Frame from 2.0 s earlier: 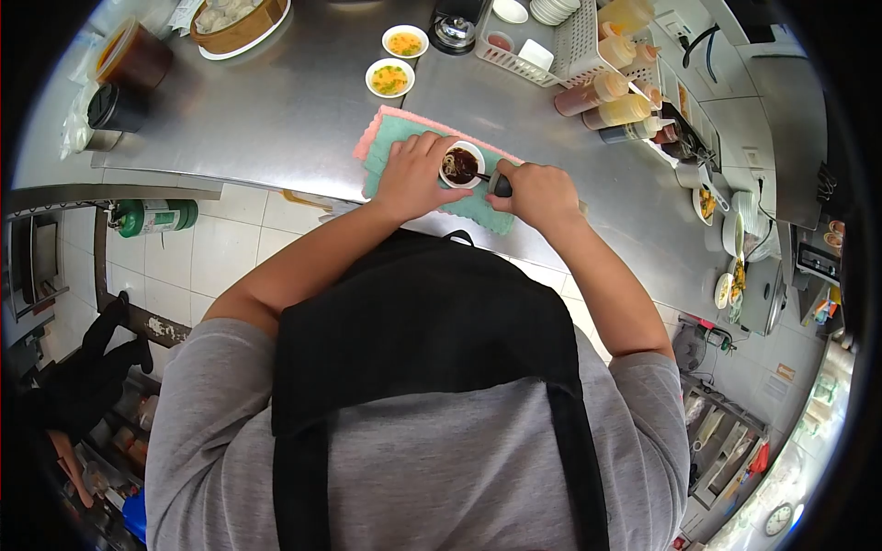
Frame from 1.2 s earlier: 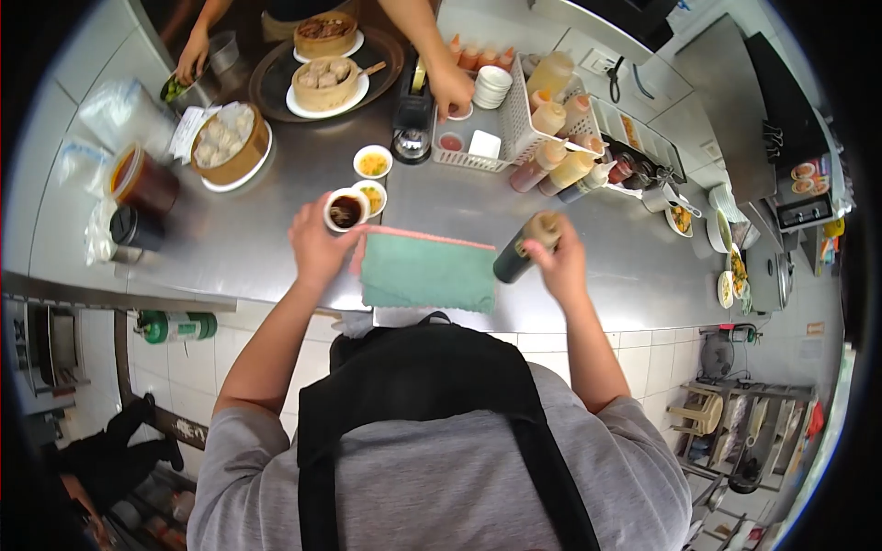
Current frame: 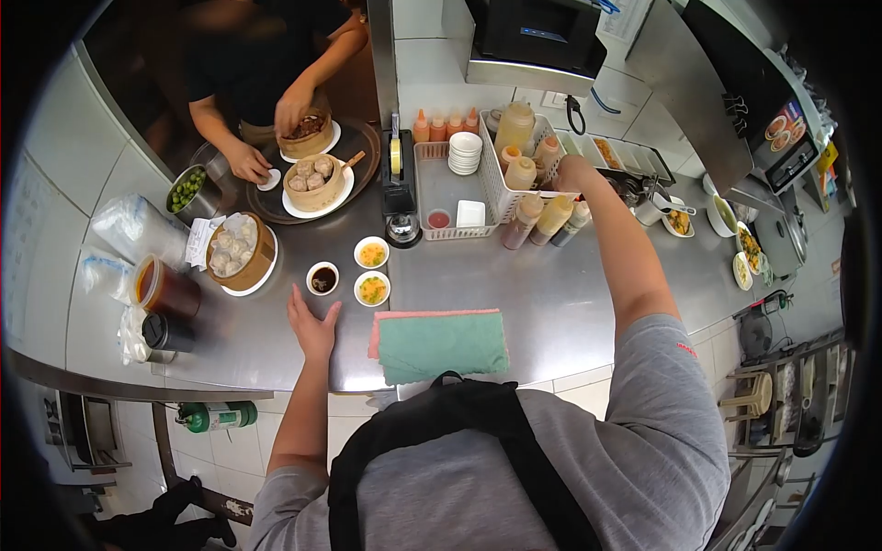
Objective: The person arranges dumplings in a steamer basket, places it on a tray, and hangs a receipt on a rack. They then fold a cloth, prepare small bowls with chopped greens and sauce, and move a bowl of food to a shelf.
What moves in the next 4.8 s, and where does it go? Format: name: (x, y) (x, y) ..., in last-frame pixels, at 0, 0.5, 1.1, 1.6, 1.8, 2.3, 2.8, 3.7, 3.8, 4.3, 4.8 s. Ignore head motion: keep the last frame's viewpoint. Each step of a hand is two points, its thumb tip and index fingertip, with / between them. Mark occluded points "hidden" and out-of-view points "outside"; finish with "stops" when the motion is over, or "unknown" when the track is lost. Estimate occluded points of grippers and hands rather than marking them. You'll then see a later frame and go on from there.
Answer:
squeeze bottle of dark sauce: (554, 179) (591, 165) (544, 137) (544, 125) (543, 125) (538, 130) (539, 125) hidden hidden hidden hidden
right hand: (559, 184)/(561, 170) (605, 173)/(612, 156) (549, 117)/(553, 104) (542, 109)/(545, 103) (542, 111)/(544, 104) (536, 123)/(541, 112) (535, 117)/(539, 96) (460, 365)/(456, 336) (460, 366)/(457, 335) (467, 367)/(477, 339) (469, 363)/(480, 338)

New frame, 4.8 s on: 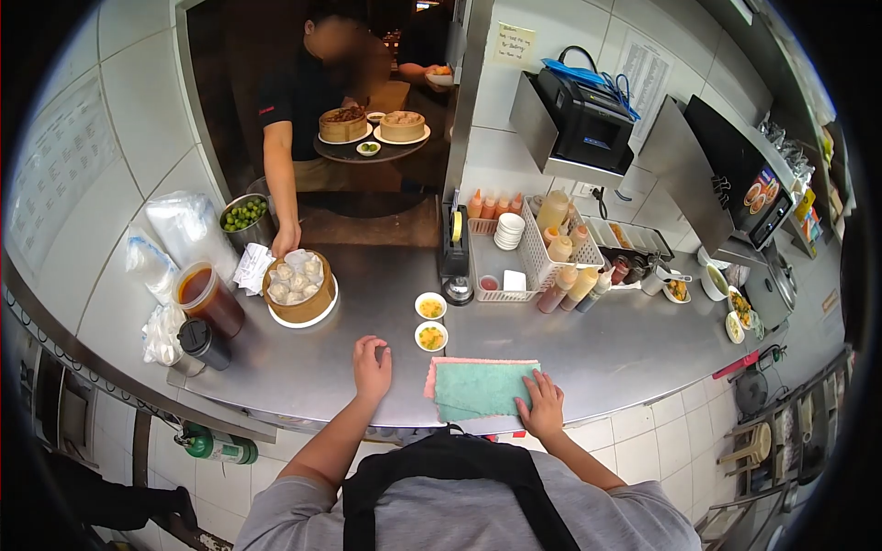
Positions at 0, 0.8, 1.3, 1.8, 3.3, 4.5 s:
right hand: (517, 401)/(527, 379) (526, 408)/(532, 387) (535, 408)/(534, 398) (549, 386)/(560, 375) (550, 378)/(561, 371) (550, 377)/(563, 371)

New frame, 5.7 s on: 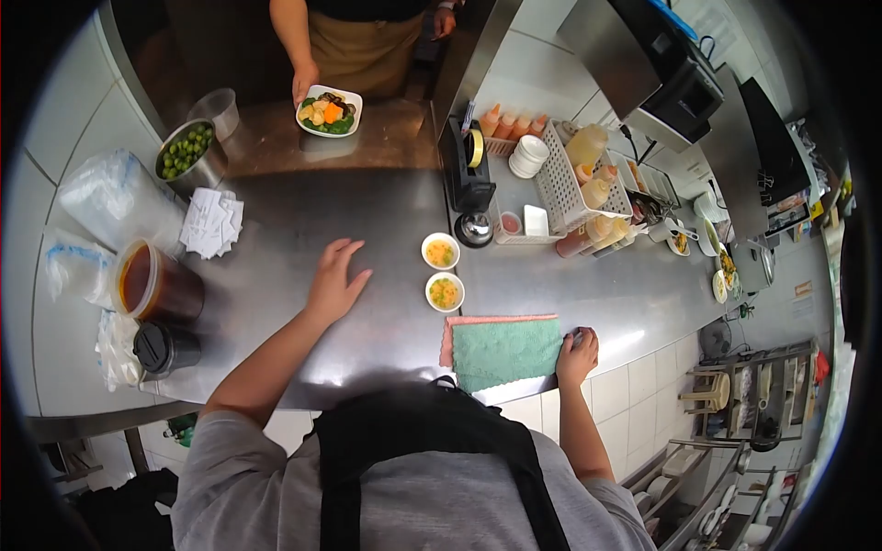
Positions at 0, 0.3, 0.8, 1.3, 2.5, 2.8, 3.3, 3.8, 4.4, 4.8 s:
square white bowl of vegetables: (329, 112) (329, 112) (329, 112) (329, 112) (329, 112) (329, 112) (329, 112) (329, 112) (374, 213) (370, 218)
metal spoon: hidden hidden hidden (313, 206) (313, 206) (313, 206) (313, 206) (317, 213) (316, 185) (327, 191)
left hand: (367, 273)/(359, 243) (338, 310)/(328, 281) (341, 310)/(332, 282) unknown

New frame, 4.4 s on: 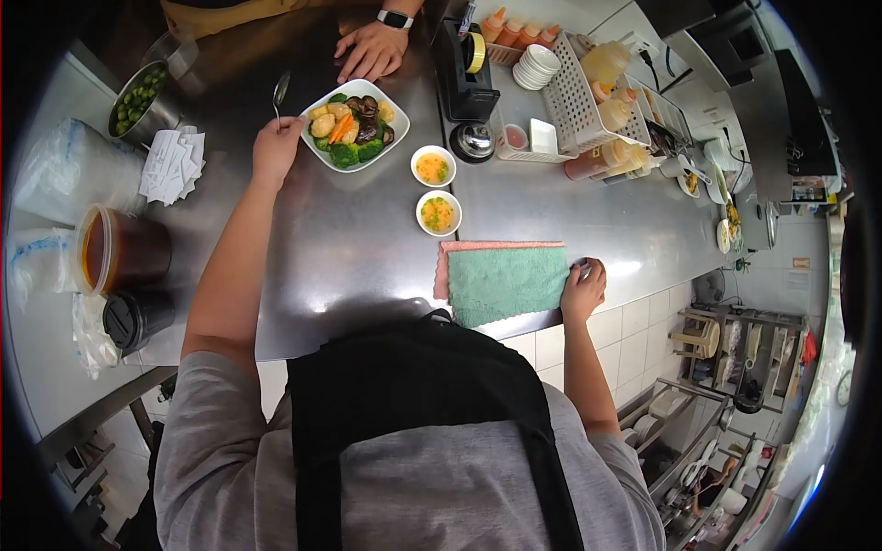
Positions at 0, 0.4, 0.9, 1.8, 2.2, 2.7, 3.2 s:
square white bowl of vegetables: (353, 125) (349, 131) (508, 200) (667, 221) (667, 221) (667, 221) hidden
metal spoon: (280, 99) (294, 105) (499, 160) (666, 216) (670, 240) (670, 240) hidden
left hand: (296, 119)/(295, 127) (295, 133)/(292, 137) (452, 184)/(456, 182) (657, 227)/(649, 223) (652, 248)/(645, 236) (679, 291)/(684, 280) (675, 382)/(675, 379)
right hand: (577, 267)/(589, 260) (583, 270)/(595, 263) (552, 419)/(565, 412) (602, 441)/(609, 438) (635, 421)/(638, 419) (652, 443)/(657, 444) (691, 443)/(699, 443)

